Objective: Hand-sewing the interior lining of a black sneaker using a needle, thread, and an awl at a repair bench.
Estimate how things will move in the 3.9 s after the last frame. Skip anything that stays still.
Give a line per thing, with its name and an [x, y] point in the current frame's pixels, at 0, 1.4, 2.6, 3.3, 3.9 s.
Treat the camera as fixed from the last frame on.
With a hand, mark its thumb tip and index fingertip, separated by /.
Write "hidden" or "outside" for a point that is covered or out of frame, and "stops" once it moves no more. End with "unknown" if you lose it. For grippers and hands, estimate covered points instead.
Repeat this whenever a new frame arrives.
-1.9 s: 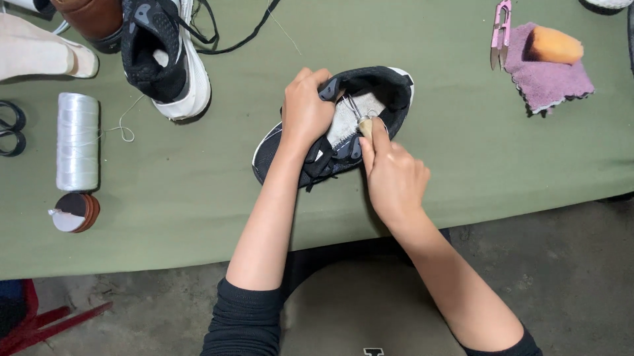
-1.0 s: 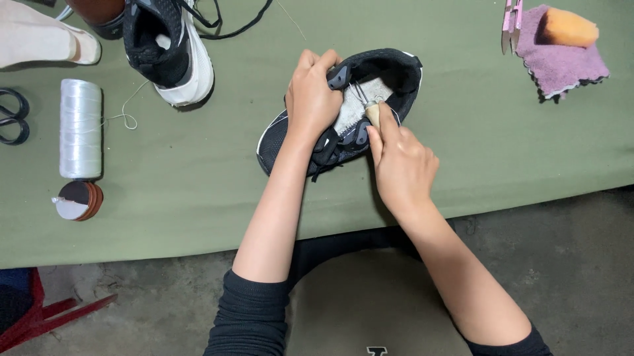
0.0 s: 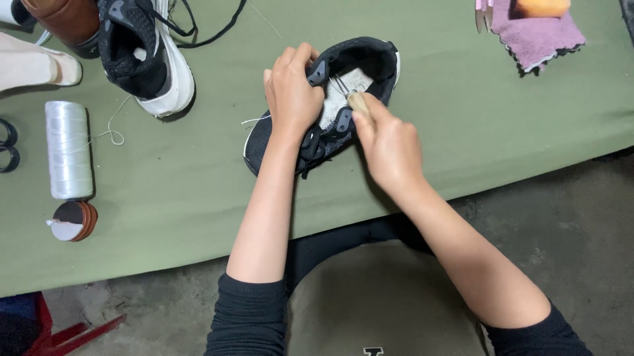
wooden-handled awl: [356, 101] [358, 110] [372, 64] [362, 59] [344, 45]
length of white sewing thread: [346, 86] [369, 95] [351, 65] [347, 67] [359, 79]
left hand: [302, 91]/[316, 69] [301, 87]/[309, 70] [301, 84]/[317, 58] [308, 76]/[320, 62] [303, 61]/[308, 80]
right hand: [359, 114]/[356, 96] [369, 118]/[358, 108] [394, 77]/[378, 55] [377, 75]/[368, 53] [347, 39]/[368, 42]

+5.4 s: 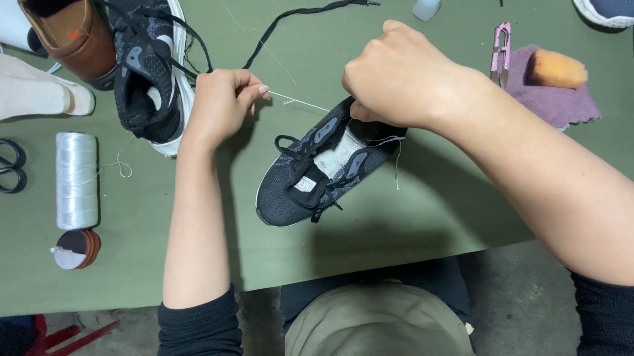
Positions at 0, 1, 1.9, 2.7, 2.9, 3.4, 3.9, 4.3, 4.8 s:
wooden-handled awl: [355, 112] hidden hidden [374, 96] [372, 103] [373, 111] [375, 108] [371, 111] [376, 107]
length of white sewing thread: [300, 102] [327, 108] [305, 94] [364, 142] [361, 142] [364, 148] [367, 145] [364, 141] [362, 141]
left hand: [263, 86]/[267, 101] [302, 106]/[303, 109] [340, 139]/[337, 111] [336, 138]/[331, 117] [329, 136]/[326, 119] [337, 147]/[337, 123] [364, 146]/[346, 117] [315, 140]/[330, 124] [315, 137]/[331, 123]
right hand: [360, 107]/[384, 97] [364, 103]/[388, 96] [364, 113]/[377, 101] [376, 105]/[387, 98] [376, 111]/[383, 96] [379, 120]/[393, 104] [379, 111]/[402, 103] [375, 117]/[395, 104] [372, 115]/[393, 102]

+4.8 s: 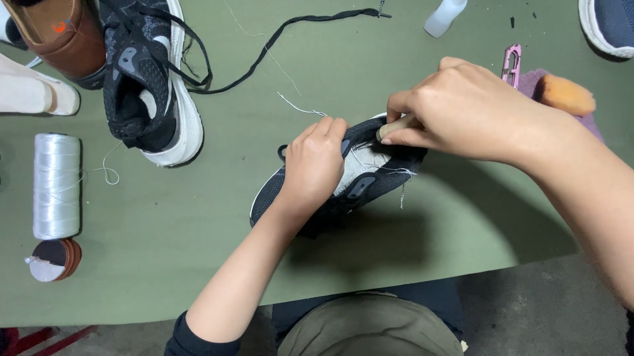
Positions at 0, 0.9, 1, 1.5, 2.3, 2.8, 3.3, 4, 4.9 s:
wooden-handled awl: [389, 130] [388, 134] [387, 138] [388, 168] [398, 169] [397, 165] [396, 165] [397, 167] [398, 170]
right hand: [386, 138]/[407, 125] [385, 140]/[406, 124] [390, 144]/[411, 134] [391, 163]/[405, 176] [403, 175]/[413, 169] [397, 163]/[418, 179] [399, 168]/[411, 167] [401, 182]/[421, 167] [410, 179]/[427, 187]

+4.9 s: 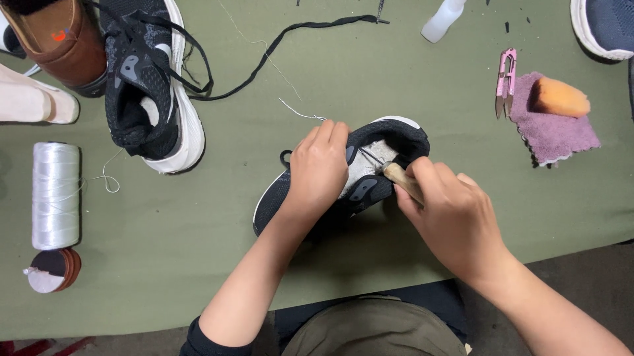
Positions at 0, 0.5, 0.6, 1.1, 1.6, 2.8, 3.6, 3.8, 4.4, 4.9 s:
wooden-handled awl: [396, 175] [395, 174] [395, 174] [395, 176] [393, 176] [391, 171] [515, 180] [488, 190] stops
length of white sewing thread: [372, 160] [372, 159] [373, 158] [372, 158] [371, 159] [363, 163] [381, 177] [381, 177] [374, 169] [365, 157]
left hand: [322, 157]/[340, 143] [323, 154]/[340, 143] [323, 154]/[340, 144] [321, 156]/[340, 143] [323, 155]/[340, 143] [327, 152]/[348, 134] [317, 160]/[347, 139] [325, 160]/[348, 140] [353, 191]/[351, 140] [344, 136]/[360, 133]
right hand: [407, 184]/[424, 191] [405, 182]/[423, 193] [405, 184]/[426, 195] [405, 185]/[426, 200] [404, 182]/[428, 202] [404, 182]/[406, 177] [518, 194]/[536, 191] [487, 205]/[505, 199] [389, 182]/[380, 172] [377, 171]/[379, 158]

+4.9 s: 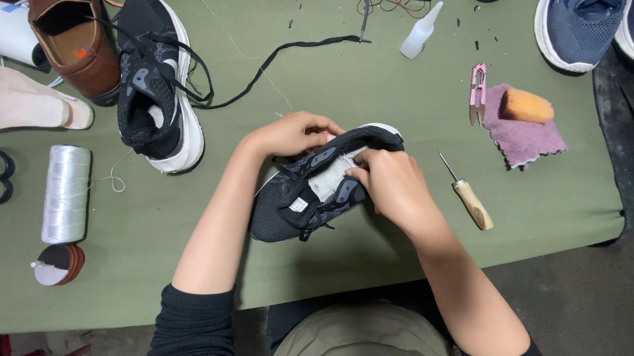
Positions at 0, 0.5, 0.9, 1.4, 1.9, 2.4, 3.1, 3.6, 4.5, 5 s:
length of white sewing thread: [350, 160] [345, 158] [326, 132] [326, 133] [330, 134] [334, 136] [328, 127] [326, 123] [323, 110] [336, 117]
left hand: [328, 140]/[343, 137] [332, 141]/[333, 136] [332, 141]/[334, 138] [331, 142]/[333, 139] [331, 141]/[332, 141] [326, 135]/[327, 133] [322, 111]/[313, 116] [310, 95]/[299, 84] [330, 120]/[329, 135] [329, 102]/[321, 106]
right hand: [356, 170]/[359, 160] [355, 163]/[358, 172] [342, 162]/[359, 163] [354, 158]/[359, 164] [354, 159]/[354, 163] [363, 171]/[358, 175] [381, 180]/[362, 179] [368, 170]/[365, 176] [360, 165]/[359, 172] [359, 150]/[363, 166]

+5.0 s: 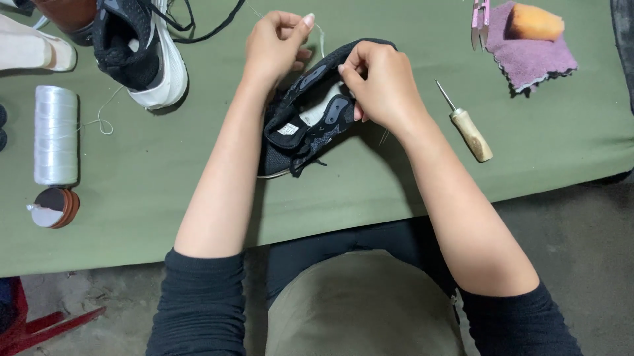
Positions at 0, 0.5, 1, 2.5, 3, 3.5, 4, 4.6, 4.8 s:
black sneaker with white sole: [317, 110] [321, 114] [324, 127] [321, 116] [324, 113] [328, 121] [331, 117] [338, 122] [343, 127]
length of white sewing thread: [321, 38] [305, 35] [322, 74] [354, 37] [337, 25] [357, 39] [346, 33] [345, 55] [360, 44]
left hand: [312, 16]/[305, 27] [307, 115]/[314, 76] [307, 108]/[327, 84] [310, 86]/[313, 79] [330, 98]/[328, 77] [353, 66]/[353, 65] [337, 43]/[347, 50] [348, 7]/[365, 21] outside/[387, 1]
right hand: [345, 66]/[348, 82] [381, 47]/[378, 32] [343, 67]/[343, 70] outside outside [353, 106]/[356, 96] [357, 93]/[357, 99] [367, 116]/[369, 122] [379, 129]/[373, 135]

